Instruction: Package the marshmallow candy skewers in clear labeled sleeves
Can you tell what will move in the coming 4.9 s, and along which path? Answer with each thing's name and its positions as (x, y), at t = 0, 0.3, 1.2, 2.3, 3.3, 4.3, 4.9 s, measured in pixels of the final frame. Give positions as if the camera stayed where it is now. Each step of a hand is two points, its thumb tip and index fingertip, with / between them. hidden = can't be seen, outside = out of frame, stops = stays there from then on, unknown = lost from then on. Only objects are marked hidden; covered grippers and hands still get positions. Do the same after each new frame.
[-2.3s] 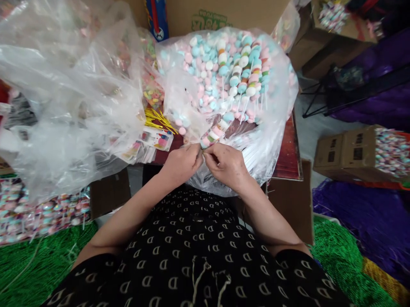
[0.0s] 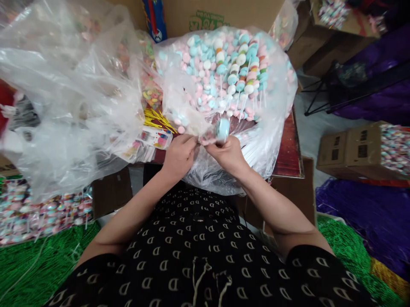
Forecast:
wrapped marshmallow skewer: (218, 131) (204, 136) (197, 137) (284, 195) hidden hidden hidden
clear labeled sleeve: hidden hidden hidden hidden (159, 139) (211, 148) (215, 149)
left hand: (192, 146)/(200, 145) (183, 121)/(187, 121) (196, 129)/(204, 139) (182, 131)/(180, 127) (157, 137)/(156, 133) (200, 148)/(198, 145) (205, 152)/(200, 153)
right hand: (203, 143)/(207, 149) (218, 122)/(220, 131) (205, 150)/(205, 156) (291, 201)/(300, 208) (274, 160)/(273, 160) (220, 142)/(220, 148) (224, 145)/(226, 154)

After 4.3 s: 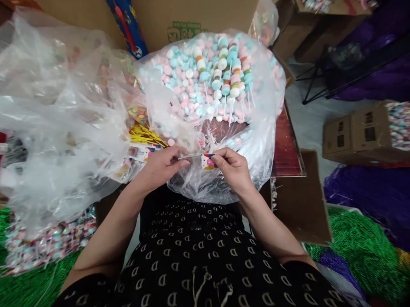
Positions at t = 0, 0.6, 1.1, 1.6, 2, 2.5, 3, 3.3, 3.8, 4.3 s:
white, orange and blue marshmallow skewer: (201, 63) (201, 63) (201, 63) (201, 63) (201, 63) (201, 63) (201, 63) (198, 70) (215, 120) (214, 140)
clear labeled sleeve: (201, 160) (204, 161) (203, 160) (205, 162) (200, 158) (185, 150) (172, 144) (167, 140) (172, 141) (177, 145)
left hand: (189, 162)/(188, 158) (194, 166)/(190, 167) (191, 159)/(188, 167) (196, 167)/(195, 171) (196, 164)/(196, 168) (173, 152)/(176, 155) (163, 147)/(166, 149) (159, 144)/(162, 146) (162, 144)/(164, 146) (169, 149)/(168, 151)
right hand: (207, 155)/(210, 160) (212, 157)/(217, 164) (212, 156)/(216, 165) (210, 157)/(213, 166) (202, 157)/(204, 164) (204, 107)/(200, 115) (205, 94)/(205, 98) (208, 101)/(206, 107) (231, 139)/(229, 143) (240, 149)/(236, 150)

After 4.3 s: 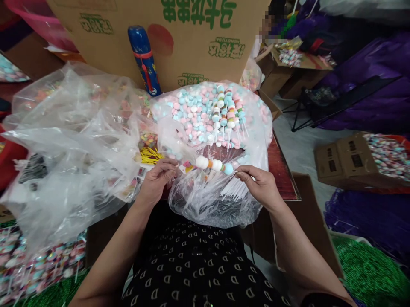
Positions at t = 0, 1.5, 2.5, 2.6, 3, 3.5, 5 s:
white, orange and blue marshmallow skewer: (215, 165) (178, 190) (222, 176) (221, 177) (229, 167) (199, 169) (233, 170)
clear labeled sleeve: (183, 167) (195, 181) (189, 173) (189, 173) (194, 176) (204, 184) (195, 173)
left hand: (176, 171)/(174, 172) (191, 181)/(192, 182) (182, 175)/(180, 176) (182, 176)/(180, 176) (185, 177)/(184, 177) (197, 184)/(196, 184) (188, 175)/(187, 175)
right hand: (238, 173)/(234, 174) (205, 188)/(203, 191) (244, 185)/(242, 188) (244, 185)/(241, 188) (250, 182)/(248, 186) (218, 181)/(216, 187) (251, 183)/(249, 187)

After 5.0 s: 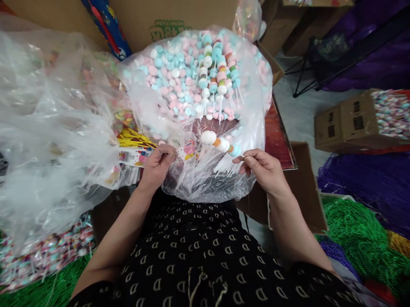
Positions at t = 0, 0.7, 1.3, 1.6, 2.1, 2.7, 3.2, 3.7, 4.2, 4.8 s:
white, orange and blue marshmallow skewer: (222, 144) (215, 159) (209, 162) (210, 164) (206, 163) (197, 148) (185, 146) (178, 139) (173, 140) (178, 137)
clear labeled sleeve: (183, 153) (191, 160) (194, 161) (193, 163) (195, 162) (187, 144) (176, 138) (165, 126) (161, 127) (169, 125)
left hand: (174, 155)/(173, 156) (182, 160)/(182, 161) (184, 161)/(185, 161) (183, 160)/(184, 160) (184, 160)/(185, 161) (183, 138)/(154, 103) (157, 125)/(170, 118) (172, 126)/(179, 126) (164, 130)/(173, 113) (185, 143)/(187, 135)
right hand: (244, 156)/(242, 161) (243, 162)/(242, 164) (235, 166)/(233, 167) (237, 164)/(235, 166) (231, 167)/(232, 171) (222, 161)/(219, 162) (206, 163)/(205, 161) (194, 163)/(190, 160) (195, 166)/(188, 167) (196, 163)/(189, 167)

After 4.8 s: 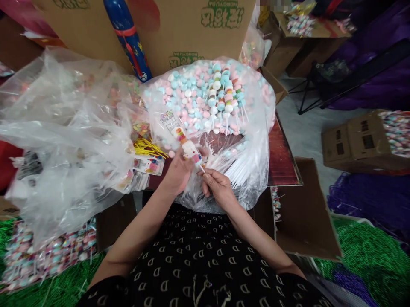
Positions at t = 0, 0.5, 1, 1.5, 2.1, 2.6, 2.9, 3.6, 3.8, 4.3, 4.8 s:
white, orange and blue marshmallow skewer: (189, 148) (185, 158) (183, 156) (185, 156) (189, 140) (189, 145) (188, 144) (188, 143) (190, 146) (216, 169) (193, 155)
clear labeled sleeve: (182, 138) (178, 151) (175, 151) (180, 151) (187, 138) (187, 143) (186, 141) (187, 139) (189, 142) (216, 165) (195, 151)
left hand: (196, 155)/(197, 147) (186, 140)/(185, 152) (172, 134)/(179, 140) (189, 141)/(190, 153) (197, 157)/(200, 158) (205, 165)/(198, 175) (204, 165)/(200, 173) (205, 152)/(205, 149) (208, 154)/(205, 162) (219, 187)/(210, 198) (193, 169)/(188, 168)
right hand: (203, 173)/(196, 176) (200, 175)/(193, 181) (208, 173)/(204, 177) (205, 173)/(200, 178) (207, 171)/(202, 175) (208, 170)/(203, 173) (206, 172)/(202, 158) (205, 175)/(198, 168) (203, 175)/(197, 178) (223, 174)/(205, 158) (182, 160)/(183, 152)

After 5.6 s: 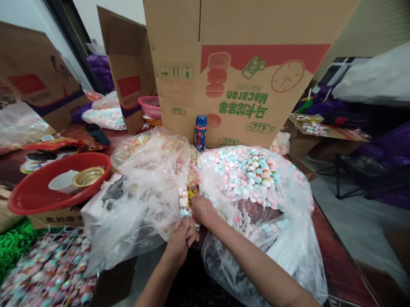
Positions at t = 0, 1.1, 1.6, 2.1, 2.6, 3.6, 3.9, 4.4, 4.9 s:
white, orange and blue marshmallow skewer: (184, 203) (197, 189) (213, 195) (235, 201) (266, 231) (245, 213) stops
clear labeled sleeve: (184, 200) (197, 186) (214, 192) (236, 198) (269, 228) (247, 210) stops
gold twist tie: hidden (208, 197) (214, 210) (230, 216) (255, 251) (238, 229) stops
left hand: (190, 214)/(191, 227) (205, 202)/(204, 212) (225, 212)/(215, 215) (241, 218)/(231, 228) (257, 246)/(248, 262) (246, 229)/(237, 239) (243, 227)/(235, 239) (245, 230)/(235, 238) (237, 229)/(233, 237)
right hand: (194, 202)/(192, 203) (216, 201)/(212, 205) (223, 216)/(219, 218) (234, 222)/(231, 225) (261, 243)/(232, 224) (239, 223)/(239, 232) (241, 227)/(238, 234) (241, 232)/(236, 234) (241, 229)/(242, 236)

